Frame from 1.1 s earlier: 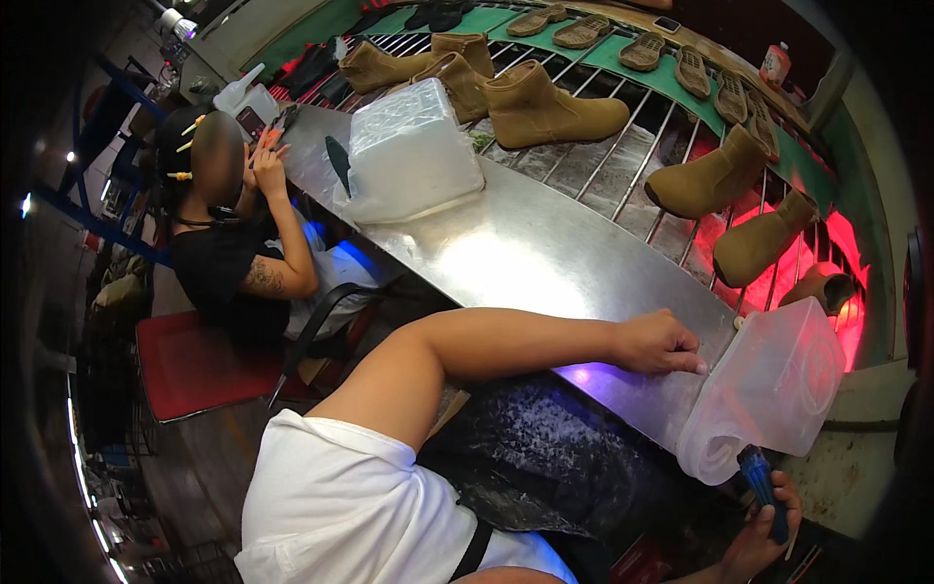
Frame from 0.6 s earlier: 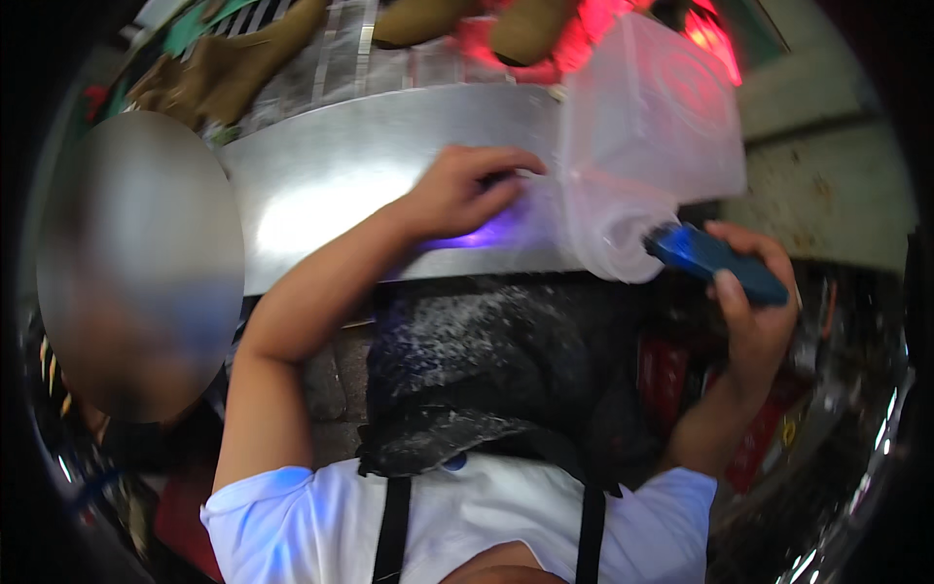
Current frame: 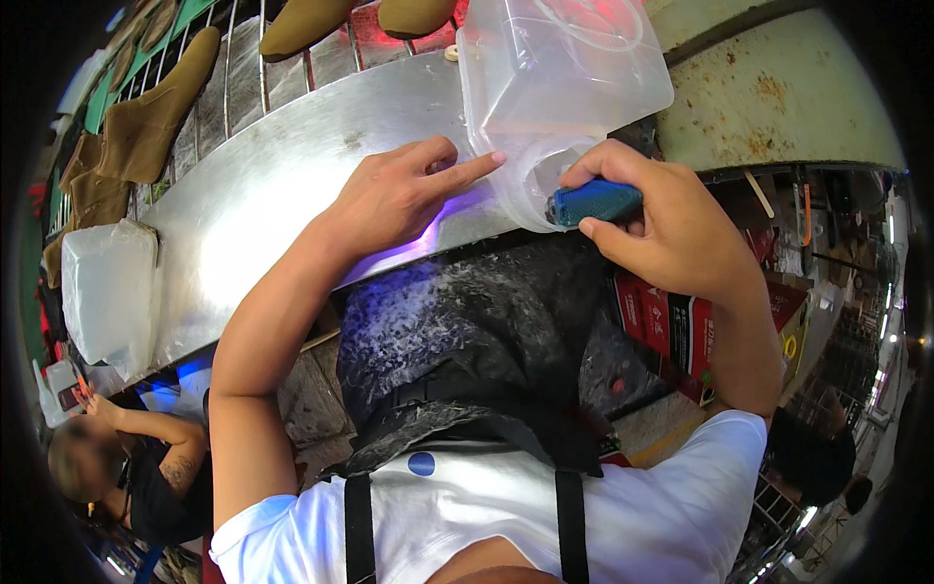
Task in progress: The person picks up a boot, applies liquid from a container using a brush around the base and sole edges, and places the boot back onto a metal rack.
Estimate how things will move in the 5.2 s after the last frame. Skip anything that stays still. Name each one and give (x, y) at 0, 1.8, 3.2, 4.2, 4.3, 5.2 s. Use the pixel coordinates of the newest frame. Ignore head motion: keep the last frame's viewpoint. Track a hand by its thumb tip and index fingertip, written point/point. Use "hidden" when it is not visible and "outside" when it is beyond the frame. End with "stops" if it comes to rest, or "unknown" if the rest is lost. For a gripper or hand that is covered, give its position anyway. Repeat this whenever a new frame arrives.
blue-green glue brush: (595, 203) (582, 218) (600, 270) (659, 257) (663, 245) (581, 259)
left hand: (445, 187)/(500, 158) (431, 190)/(485, 165) (436, 185)/(498, 159) (434, 194)/(487, 160) (437, 193)/(477, 163) (442, 183)/(465, 158)
right hand: (604, 225)/(588, 188) (568, 189)/(571, 191) (611, 266)/(617, 256) (667, 286)/(671, 264) (671, 279)/(676, 250) (608, 306)/(586, 274)

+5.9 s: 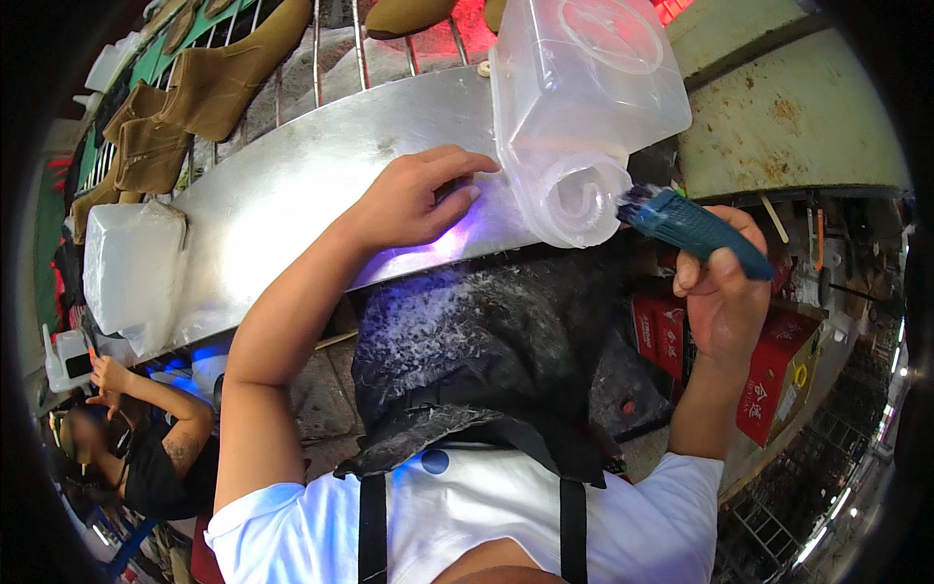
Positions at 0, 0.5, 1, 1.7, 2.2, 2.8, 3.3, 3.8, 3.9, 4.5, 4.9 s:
blue-green glue brush: (692, 229) outside outside outside outside (652, 211) (608, 209) (633, 219) (627, 248) (438, 269) (448, 235)
tan suede ankle boot: (140, 105) (140, 105) (140, 105) (181, 62) (266, 8) (351, 184) (314, 99) (273, 188) (302, 276) (338, 284) (334, 278)
left hand: (471, 196)/(489, 174) (466, 156)/(448, 168) (165, 70)/(124, 86) (137, 56)/(134, 61) unknown
right hand: (724, 251)/(708, 208) outside outside outside outside (652, 211)/(655, 191) (611, 221)/(603, 195) (656, 209)/(644, 209) (649, 243)/(636, 234) (458, 293)/(439, 259) (452, 260)/(450, 225)

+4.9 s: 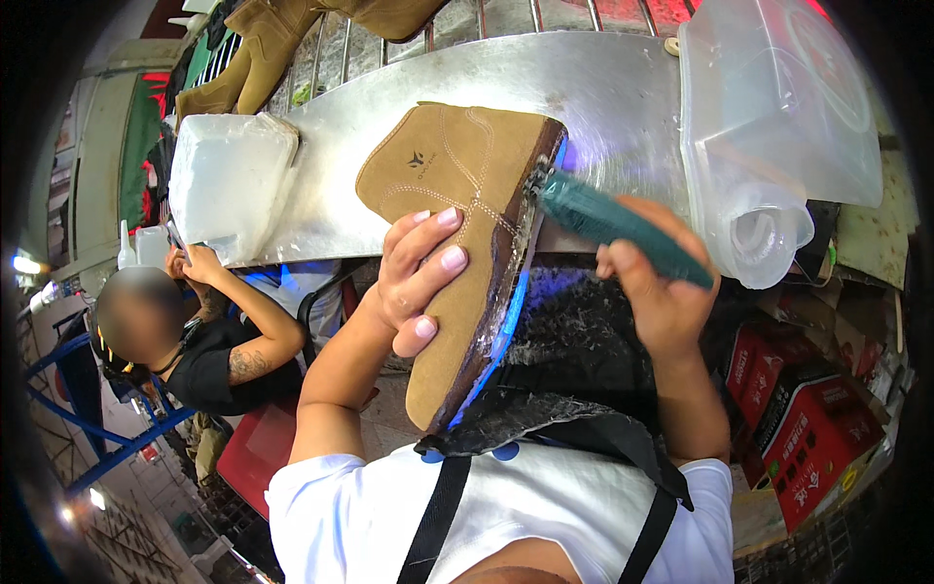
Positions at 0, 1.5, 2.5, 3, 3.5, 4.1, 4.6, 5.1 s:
blue-green glue brush: (616, 225) (625, 283) (641, 331) (687, 290) (664, 436) (647, 533) (762, 526) (811, 416)
tan suede ankle boot: (470, 234) (469, 227) (491, 270) (495, 274) (514, 289) (546, 296) (636, 259) (677, 181)
left hand: (473, 307)/(438, 309) (460, 325)/(457, 333) (500, 268)/(489, 253) (507, 270)/(509, 256) (519, 269)/(523, 256) (551, 268)/(579, 200) (595, 246)/(683, 134) (592, 248)/(674, 71)
right hand: (614, 255)/(620, 213) (618, 298)/(620, 262) (639, 375)/(648, 320) (708, 314)/(698, 259) (663, 449)/(676, 417) (648, 531)/(666, 519) (749, 551)/(772, 536) (797, 437)/(824, 406)

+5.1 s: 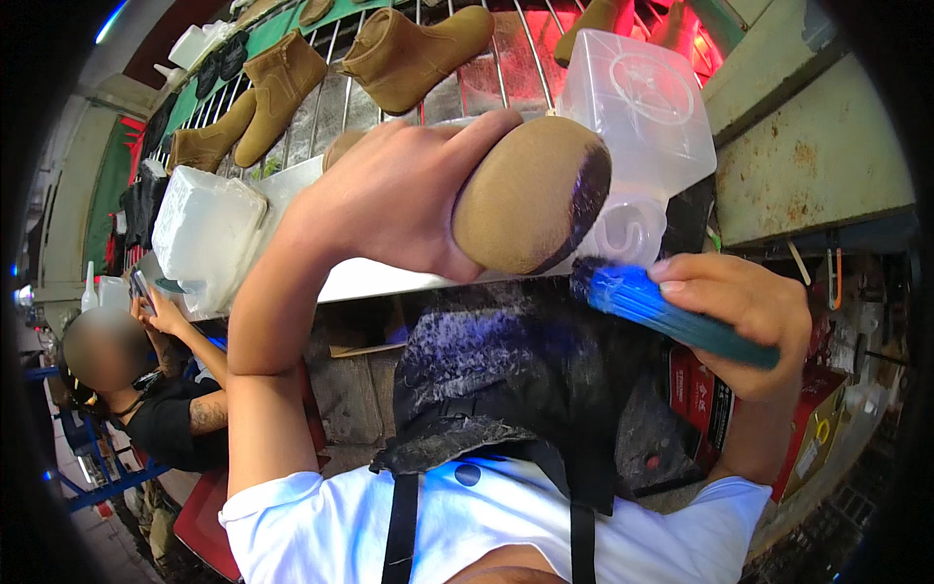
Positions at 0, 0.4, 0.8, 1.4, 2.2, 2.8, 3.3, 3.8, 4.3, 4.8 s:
blue-green glue brush: (671, 311) (681, 160) (617, 222) (551, 264) (557, 233) (601, 223) (629, 151) (603, 222) (676, 248) (643, 246)
tan suede ankle boot: (522, 194) (491, 188) (488, 163) (459, 155) (449, 161) (446, 153) (465, 162) (466, 159) (389, 169) (339, 192)
left hand: (482, 253)/(518, 132) (458, 276)/(488, 154) (454, 261)/(475, 142) (446, 244)/(450, 120) (445, 239)/(450, 122) (442, 259)/(432, 125) (444, 284)/(442, 159) (449, 279)/(444, 130) (411, 303)/(411, 188) (383, 293)/(358, 243)
right hand: (676, 339)/(669, 291) (719, 209)/(681, 145) (633, 258)/(635, 194) (576, 287)/(557, 246) (575, 263)/(547, 229) (606, 250)/(596, 194) (661, 191)/(631, 101) (620, 256)/(590, 222) (675, 258)/(672, 230) (644, 250)/(646, 231)

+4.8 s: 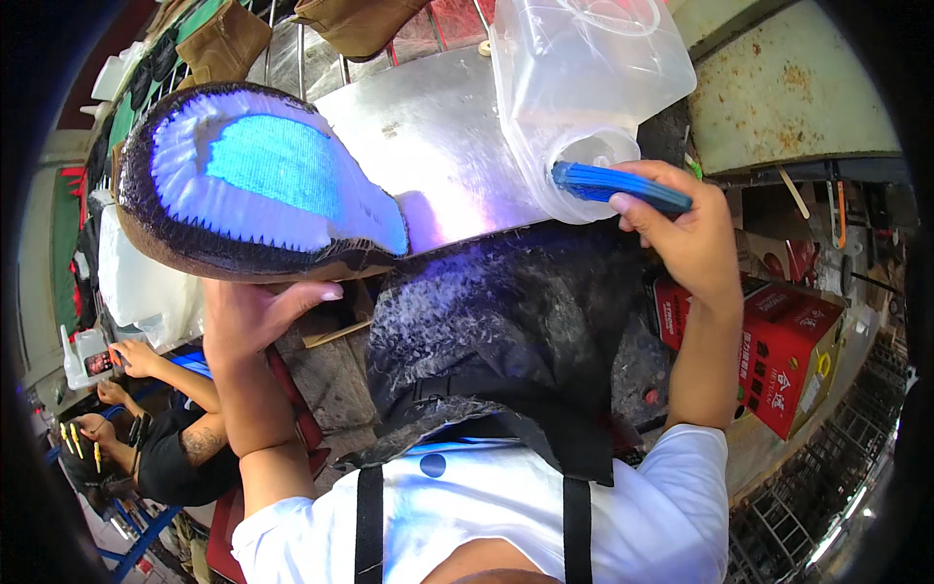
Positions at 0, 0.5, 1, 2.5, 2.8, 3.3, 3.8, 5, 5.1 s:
blue-green glue brush: (620, 185) (634, 186) (523, 173) (553, 313) (558, 305) (549, 241) (557, 213) (610, 376) (614, 373)
tan suede ankle boot: (255, 187) (307, 192) (394, 282) (380, 273) (383, 279) (380, 265) (373, 265) (382, 260) (384, 257)
left hand: (327, 287)/(289, 238) (291, 258)/(272, 161) (354, 278)/(397, 187) (367, 276)/(376, 158) (359, 265)/(382, 167) (347, 224)/(385, 160) (338, 218)/(382, 158) (330, 167)/(382, 172) (330, 167)/(383, 169)
right hand: (622, 190)/(622, 168) (651, 176)/(647, 181) (571, 223)/(533, 165) (557, 347)/(554, 278) (572, 338)/(559, 282) (578, 274)/(551, 225) (599, 248)/(564, 179) (628, 414)/(624, 373) (634, 412)/(627, 370)

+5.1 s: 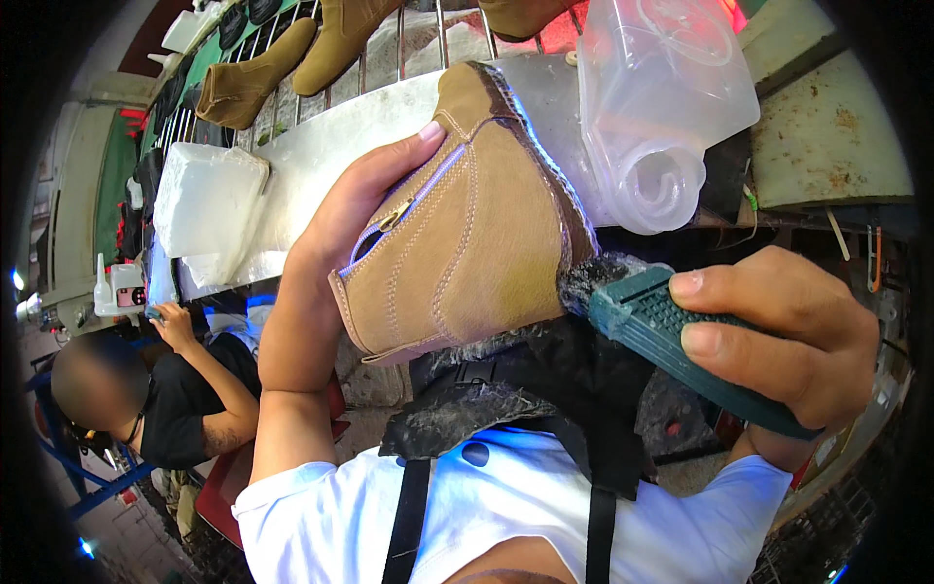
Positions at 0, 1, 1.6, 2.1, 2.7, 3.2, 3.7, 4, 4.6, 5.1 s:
blue-green glue brush: (683, 340) (823, 276) (811, 296) (735, 299) (704, 259) (627, 201) (708, 150) outside outside outside
tan suede ankle boot: (467, 226) (458, 245) (455, 316) (468, 341) (467, 342) (432, 277) (394, 208) (310, 66) outside outside
left hand: (432, 133)/(478, 146) (458, 161)/(555, 179) (424, 259)/(545, 312) (448, 269)/(564, 337) (451, 286)/(568, 347) (403, 259)/(520, 233) (355, 196)/(382, 103) (359, 123)/(333, 42) outside outside
right hand: (694, 384)/(698, 334) (839, 318)/(822, 306) (840, 343)/(806, 330) (765, 334)/(734, 319) (732, 271)/(712, 233) (656, 216)/(636, 187) (746, 174)/(730, 146) outside outside/(726, 10) outside/(730, 16)

